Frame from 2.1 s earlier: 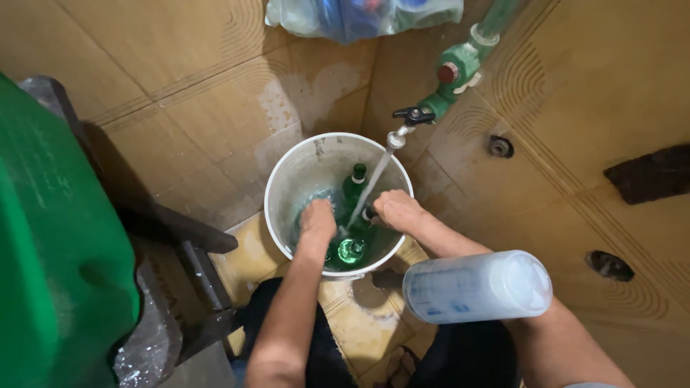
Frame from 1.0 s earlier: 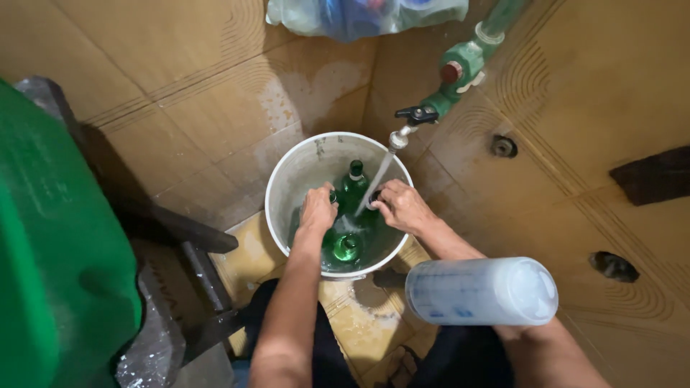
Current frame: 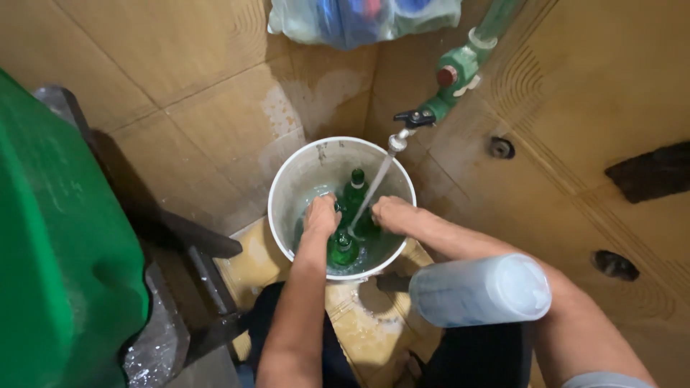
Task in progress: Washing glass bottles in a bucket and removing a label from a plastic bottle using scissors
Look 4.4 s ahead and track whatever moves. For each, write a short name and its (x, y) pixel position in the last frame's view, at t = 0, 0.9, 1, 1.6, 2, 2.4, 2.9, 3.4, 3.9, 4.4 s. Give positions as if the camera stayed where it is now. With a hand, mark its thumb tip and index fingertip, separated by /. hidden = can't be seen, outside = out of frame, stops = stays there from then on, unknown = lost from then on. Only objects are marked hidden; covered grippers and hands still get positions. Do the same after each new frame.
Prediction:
green glass bottle: (336, 213) (348, 222) (348, 222) (356, 226) stops
green glass bottle: (368, 224) (370, 240) stops
left hand: (339, 211)/(335, 202) (356, 223)/(357, 213) (356, 225)/(358, 215) (368, 225)/(360, 209) stops
right hand: (378, 220)/(381, 226) (374, 249)/(377, 241) (370, 251)/(375, 239) (378, 217)/(377, 215) (380, 222)/(383, 222) (381, 222)/(388, 221) stops

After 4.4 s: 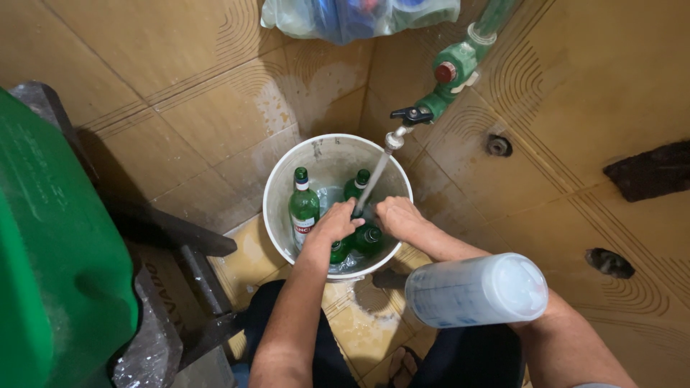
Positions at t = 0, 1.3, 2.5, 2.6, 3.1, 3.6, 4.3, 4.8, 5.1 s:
green glass bottle with white label: (303, 206) (303, 206) (303, 206) (303, 206) (318, 226) (370, 250) (371, 237) stops
green glass bottle: (351, 224) (352, 225) (330, 189) stops
left hand: (363, 223)/(355, 209) (364, 223)/(354, 204) (329, 177)/(315, 172) (329, 181)/(312, 172) (308, 203)/(301, 199) (347, 224)/(342, 213) (353, 228)/(352, 213) stops
right hand: (376, 221)/(386, 221) (375, 219)/(381, 219) (369, 240)/(368, 231) (370, 240)/(368, 231) (370, 240)/(370, 229) (377, 236)/(377, 221) stops

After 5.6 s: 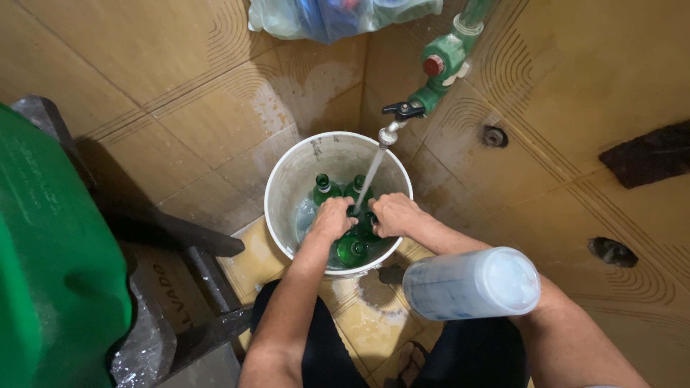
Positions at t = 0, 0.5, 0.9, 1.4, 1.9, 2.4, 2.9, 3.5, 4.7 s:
green glass bottle with white label: (347, 224) (348, 226) (348, 225) (348, 224) (348, 224) (348, 223) (348, 223) (342, 221) (313, 224)
left hand: (355, 222)/(355, 208) (355, 226)/(355, 213) (355, 225)/(356, 213) (353, 223)/(355, 208) (354, 223)/(355, 208) (353, 223)/(355, 208) (353, 223)/(355, 207) (347, 224)/(348, 208) (310, 211)/(306, 200)
right hand: (373, 230)/(379, 211) (372, 231)/(378, 212) (373, 230)/(378, 212) (373, 231)/(379, 212) (372, 230)/(378, 212) (372, 231)/(378, 211) (372, 231)/(378, 213) (371, 230)/(375, 213) (366, 214)/(370, 210)

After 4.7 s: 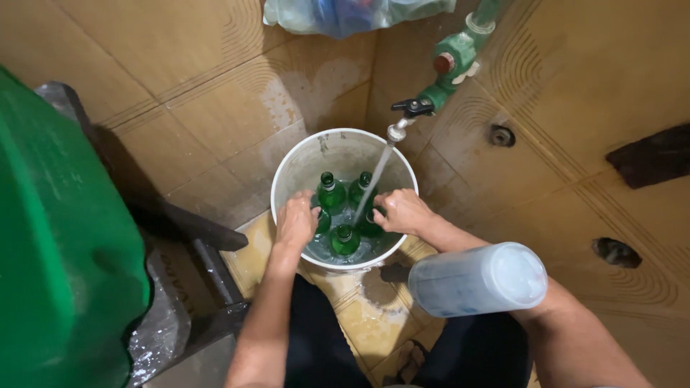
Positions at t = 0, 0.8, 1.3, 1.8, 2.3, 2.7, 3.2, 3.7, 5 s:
black tap handle: (413, 106) (413, 106) (408, 108) (409, 114) (408, 119) stops
left hand: (317, 209)/(313, 197) (312, 204)/(313, 200) (309, 201)/(311, 197) (310, 200)/(309, 198) (309, 200)/(310, 200) (290, 196)/(292, 184) (277, 218)/(273, 198) (279, 225)/(270, 208) (277, 224)/(271, 207)
right hand: (373, 213)/(377, 209) (418, 126)/(422, 121) (378, 108)/(399, 111) (378, 113)/(403, 126) (376, 116)/(398, 126) (376, 118)/(396, 126) (382, 117)/(400, 121) (375, 124)/(395, 123) (376, 118)/(396, 124)

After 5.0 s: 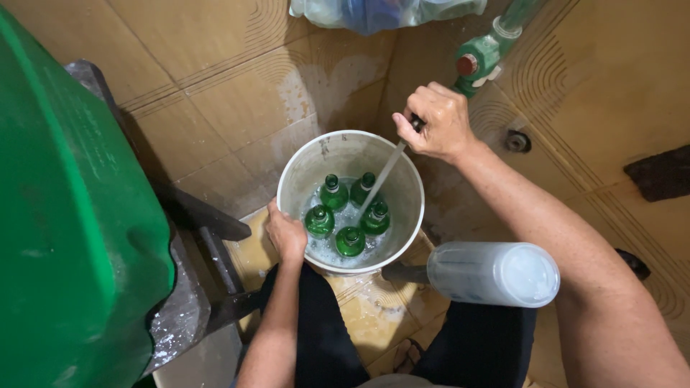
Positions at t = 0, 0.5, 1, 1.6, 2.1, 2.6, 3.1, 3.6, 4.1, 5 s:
left hand: (284, 217)/(279, 199) (284, 216)/(279, 200) (284, 216)/(278, 200) (284, 216)/(278, 200) (284, 216)/(279, 200) (284, 216)/(278, 200) (285, 220)/(276, 200) (285, 221)/(276, 202) (286, 215)/(270, 196) (360, 230)/(330, 201)

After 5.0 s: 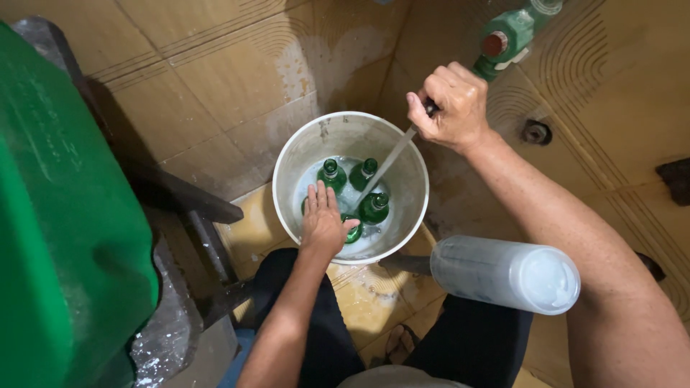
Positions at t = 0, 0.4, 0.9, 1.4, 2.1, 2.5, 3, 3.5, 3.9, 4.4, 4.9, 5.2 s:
black tap handle: (433, 102) (433, 103) (434, 106) (433, 105) (434, 104) (434, 105) (434, 105) (434, 105) (434, 104) (438, 97) (446, 94) (449, 89)
left hand: (358, 218)/(328, 186) (358, 217)/(328, 189) (328, 165)/(340, 174) (339, 172)/(336, 156) (353, 214)/(334, 162) (352, 225)/(334, 162) stops
right hand: (411, 89)/(431, 106) (410, 89)/(430, 106) (410, 95)/(429, 104) (408, 95)/(429, 103) (411, 96)/(429, 104) (410, 95)/(429, 104) (410, 96)/(429, 105) (410, 96)/(428, 105) (411, 96)/(429, 104) (412, 103)/(438, 83) (426, 98)/(446, 87) (426, 87)/(453, 83)

